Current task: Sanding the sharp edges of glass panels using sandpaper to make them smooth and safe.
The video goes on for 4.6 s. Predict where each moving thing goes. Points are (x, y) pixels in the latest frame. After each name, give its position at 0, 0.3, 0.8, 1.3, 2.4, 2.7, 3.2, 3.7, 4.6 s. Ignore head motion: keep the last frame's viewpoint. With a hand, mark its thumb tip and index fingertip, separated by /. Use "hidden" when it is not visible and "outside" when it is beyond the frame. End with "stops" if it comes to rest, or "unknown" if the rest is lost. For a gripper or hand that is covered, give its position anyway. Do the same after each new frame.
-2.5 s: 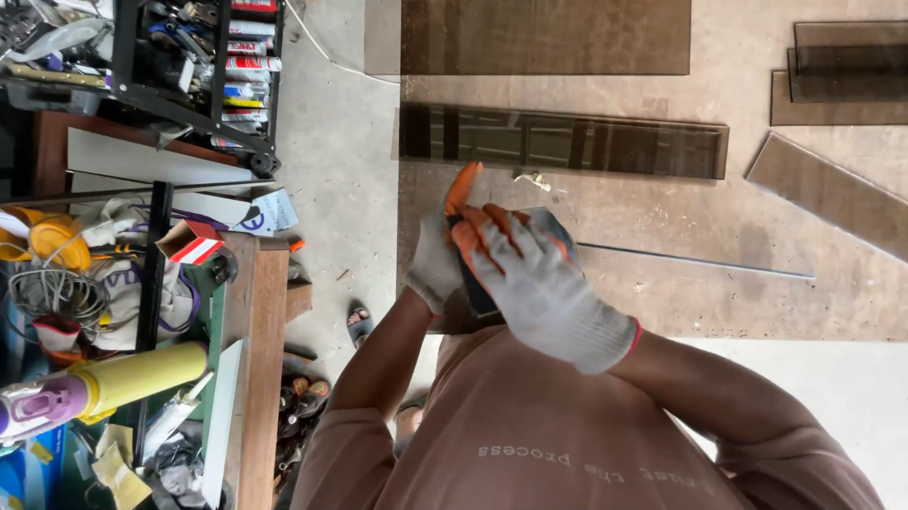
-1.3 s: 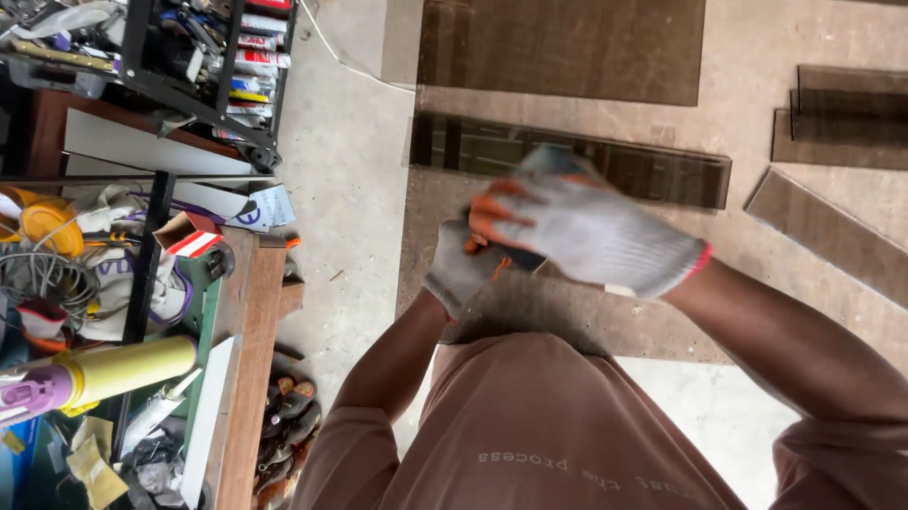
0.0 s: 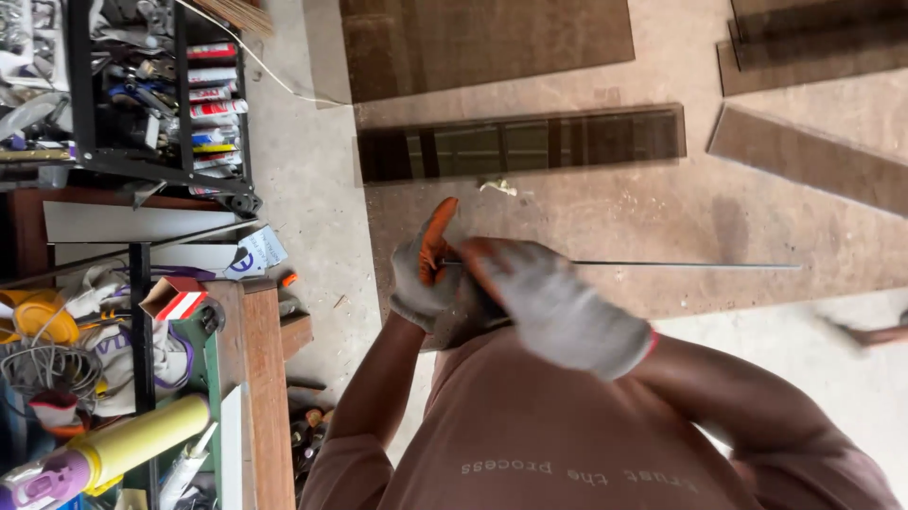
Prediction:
long tinted glass strip: (610, 264) (624, 254) (613, 272) (617, 289) (574, 284) (588, 275) (606, 275) (639, 244) (635, 236)
dark sandpaper sheet: (504, 276) (527, 262) (694, 266) (768, 276) (784, 209) (790, 290) (670, 283) (699, 241) (688, 238)
left hand: (451, 261)/(451, 255) (452, 268)/(450, 253) (457, 274)/(446, 266) (468, 288)/(457, 276) (385, 336)/(412, 330) (421, 323)/(438, 329) (445, 324)/(458, 317) (488, 306)/(489, 295) (479, 310)/(490, 238)
right hand: (517, 272)/(487, 260) (511, 260)/(496, 244) (684, 270)/(679, 235) (757, 284)/(760, 257) (765, 256)/(808, 203) (805, 298)/(787, 285) (690, 284)/(696, 275) (738, 239)/(714, 222) (690, 249)/(692, 236)

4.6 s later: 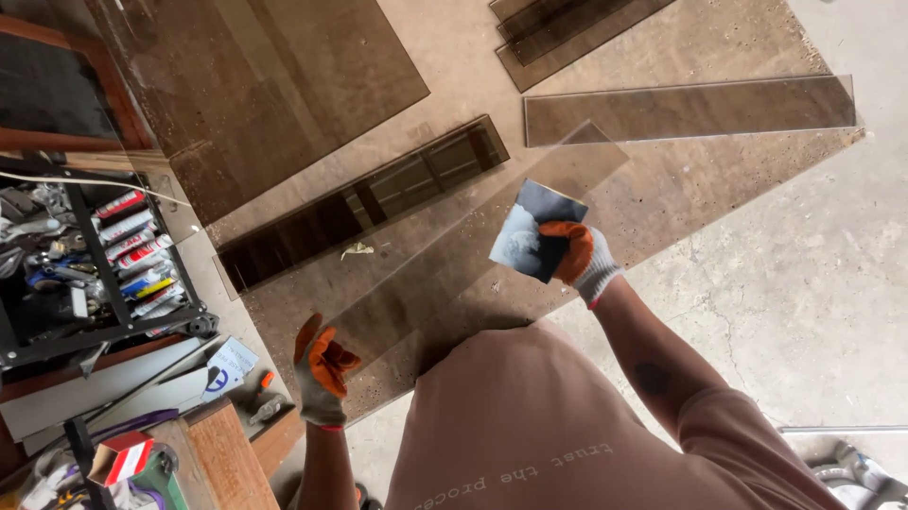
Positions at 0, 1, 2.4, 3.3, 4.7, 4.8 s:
long tinted glass strip: (468, 258) (474, 250) (483, 248) (495, 254) (456, 295) (445, 299)
dark sandpaper sheet: (538, 231) (578, 232) (404, 294) (389, 331) (627, 176) (597, 190)
left hand: (319, 395)/(324, 319) (339, 316)/(341, 297) (378, 349)/(381, 321) (395, 349)/(396, 329) (286, 403)/(308, 387) (282, 403)/(287, 401)
right hand: (543, 240)/(542, 228) (574, 242)/(577, 229) (397, 323)/(347, 298) (345, 346)/(326, 334) (607, 202)/(587, 160) (579, 205)/(561, 174)

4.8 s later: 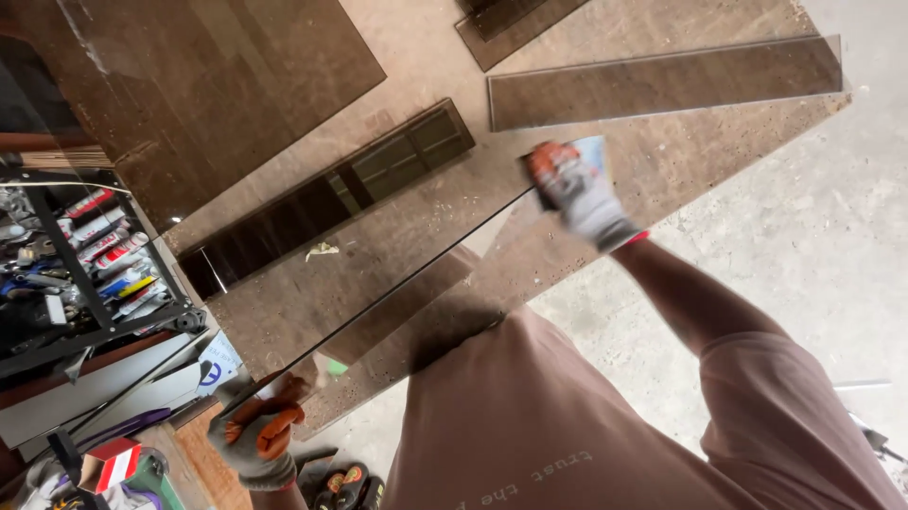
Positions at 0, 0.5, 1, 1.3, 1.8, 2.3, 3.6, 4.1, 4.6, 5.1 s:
long tinted glass strip: (414, 290) (427, 301) (440, 305) (450, 303) (448, 314) (426, 309) (413, 330) (439, 296) (446, 286) (472, 260)
dark sandpaper sheet: (565, 171) (600, 170) (607, 169) (606, 170) (506, 286) (490, 289) (315, 429) (592, 213) (699, 162) (546, 230)
left hand: (250, 408)/(253, 406) (298, 408)/(289, 395) (295, 424)/(290, 409) (299, 416)/(305, 403) (310, 446)/(313, 419) (289, 396)/(296, 384) (282, 386)/(286, 382) (308, 382)/(302, 369) (286, 425)/(277, 423) (333, 366)/(348, 362)
right hand: (547, 187)/(526, 156) (598, 198)/(562, 156) (617, 188)/(570, 158) (646, 197)/(594, 160) (503, 313)/(477, 285) (473, 312)/(433, 291) (269, 445)/(253, 432) (563, 232)/(541, 202) (712, 182)/(688, 147) (555, 231)/(551, 222)

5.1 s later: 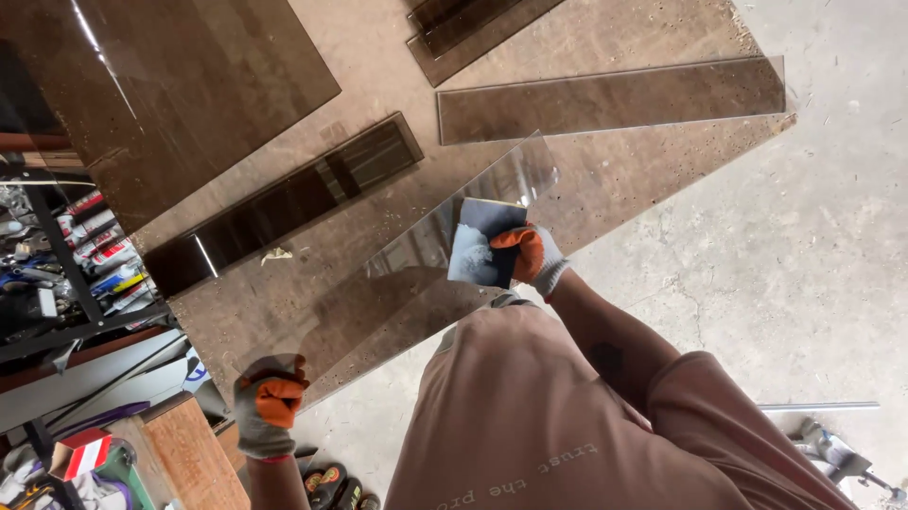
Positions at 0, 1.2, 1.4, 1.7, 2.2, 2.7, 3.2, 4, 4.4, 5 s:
long tinted glass strip: (411, 269) (439, 184) (390, 174) (295, 212) (399, 279) (410, 293) (433, 295) (445, 325) (455, 317) (446, 313)
dark sandpaper sheet: (487, 242) (474, 196) (559, 165) (607, 80) (427, 155) (443, 175) (480, 200) (514, 269) (468, 282) (472, 276)
left hand: (272, 366)/(285, 364) (445, 99)/(458, 101) (385, 86)/(416, 113) (241, 158)/(258, 181) (405, 225)/(394, 252) (402, 250)/(409, 272) (409, 264)/(424, 267) (436, 307)/(439, 327) (460, 329)/(457, 326) (452, 310)/(453, 315)
right hand: (495, 243)/(492, 234) (504, 137)/(501, 89) (566, 132)/(575, 67) (581, 100)/outside (427, 194)/(387, 118) (437, 212)/(411, 155) (478, 205)/(465, 164) (535, 275)/(499, 225) (511, 293)/(467, 253) (507, 288)/(456, 255)

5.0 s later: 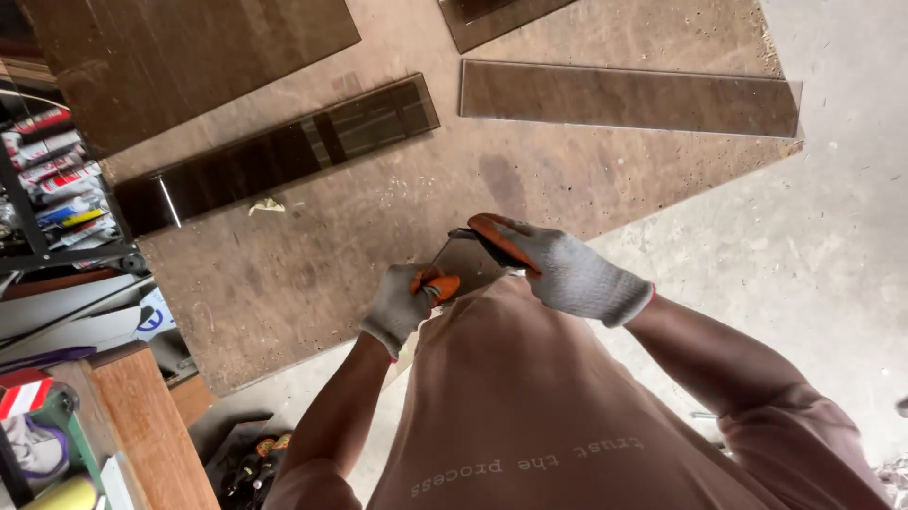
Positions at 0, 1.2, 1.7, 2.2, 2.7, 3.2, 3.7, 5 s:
long tinted glass strip: (447, 283) (202, 370) (287, 291) (368, 216) (388, 206) (382, 205) (371, 179) (354, 206)
dark sandpaper sheet: (490, 246) (547, 166) (474, 263) (459, 208) (461, 209) (463, 211) (566, 172) (544, 137)
left hand: (454, 282)/(453, 286) (128, 393)/(141, 401) unknown
right hand: (523, 263)/(476, 222) (572, 193)/(540, 143) (488, 248)/(437, 225) (475, 192)/(475, 179) (466, 208)/(467, 197) (474, 225)/(472, 204) (592, 144)/(583, 107) (542, 193)/(548, 113)

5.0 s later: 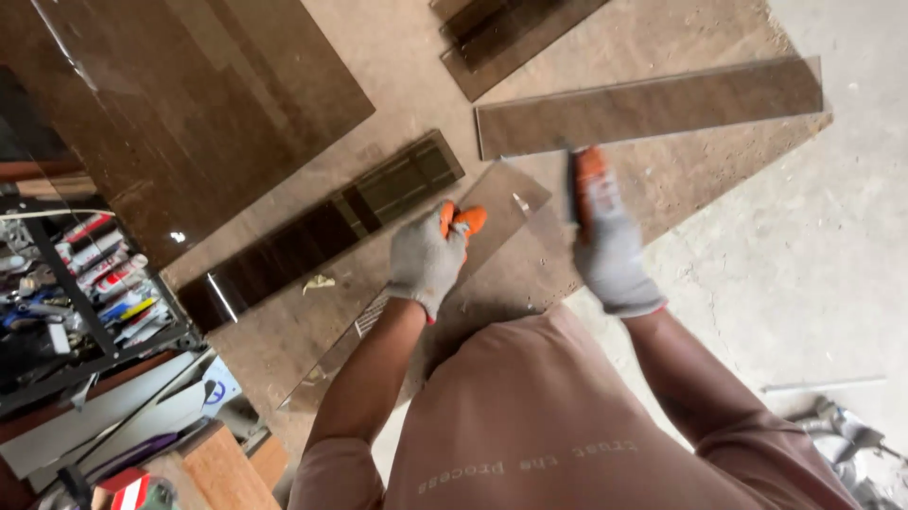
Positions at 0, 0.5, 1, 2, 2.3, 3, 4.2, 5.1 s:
long tinted glass strip: (411, 290) (402, 322) (391, 350) (386, 336) (404, 299) (801, 131) (670, 104) (648, 99)
dark sandpaper sheet: (576, 187) (513, 199) (519, 249) (516, 250) (632, 264) (719, 349) (712, 335) (476, 224)
left hand: (463, 231)/(456, 239) (475, 256)/(465, 261) (464, 283)/(454, 291) (452, 271)/(442, 277) (434, 245)/(438, 235) outside (830, 54)/(828, 17) (469, 217)/(452, 208)
right hand: (583, 237)/(578, 167) (529, 239)/(492, 184) (539, 271)/(508, 225) (536, 267)/(507, 224) (649, 282)/(614, 246) (715, 354)/(727, 326) (632, 358)/(647, 330) (548, 152)/(540, 150)

